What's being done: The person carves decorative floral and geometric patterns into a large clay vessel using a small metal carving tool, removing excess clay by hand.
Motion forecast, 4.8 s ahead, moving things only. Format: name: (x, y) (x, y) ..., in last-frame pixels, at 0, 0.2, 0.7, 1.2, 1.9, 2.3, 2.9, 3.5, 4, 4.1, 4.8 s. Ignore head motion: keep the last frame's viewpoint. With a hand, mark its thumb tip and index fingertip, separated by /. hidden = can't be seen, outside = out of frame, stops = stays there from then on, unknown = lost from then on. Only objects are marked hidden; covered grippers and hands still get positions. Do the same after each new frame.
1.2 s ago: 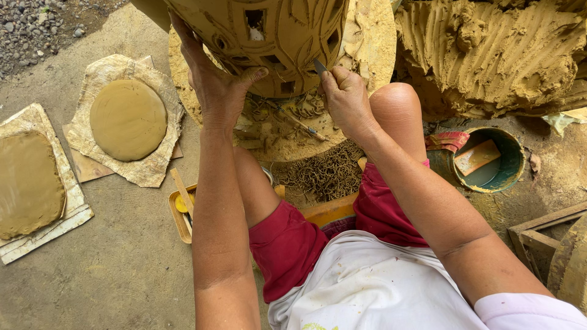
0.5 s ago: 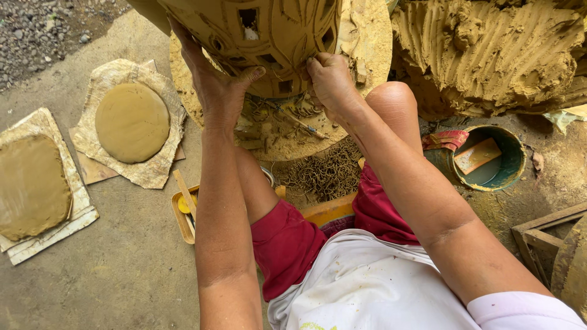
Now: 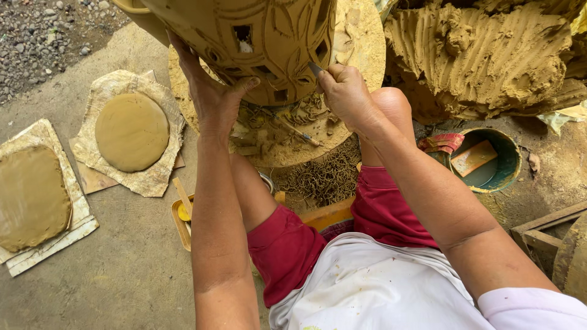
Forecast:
left hand: (263, 81)/(173, 33) (263, 83)/(173, 32) (268, 84)/(174, 35) (268, 86)/(176, 37) (264, 82)/(186, 40) (267, 83)/(181, 39) (269, 84)/(180, 35) (266, 84)/(180, 39) (269, 85)/(177, 38) (268, 83)/(178, 40) (267, 89)/(183, 43)
right hand: (320, 73)/(318, 90) (321, 74)/(320, 92) (319, 76)/(318, 95) (321, 72)/(322, 91) (310, 70)/(308, 90) (305, 78)/(307, 87) (324, 84)/(323, 101) (322, 78)/(322, 96) (323, 75)/(320, 93) (322, 74)/(319, 92) (301, 73)/(290, 81)

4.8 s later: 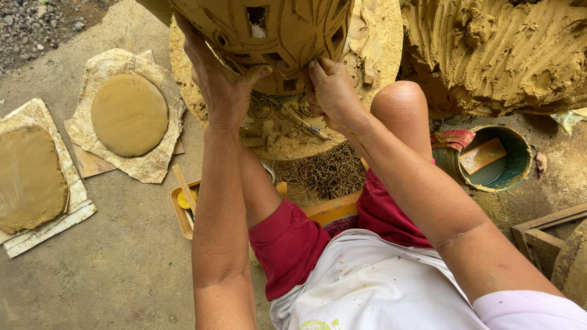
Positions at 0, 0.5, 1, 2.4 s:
right hand: (311, 61)/(298, 69) (332, 70)/(331, 90) (320, 71)/(317, 89) (324, 70)/(320, 88)

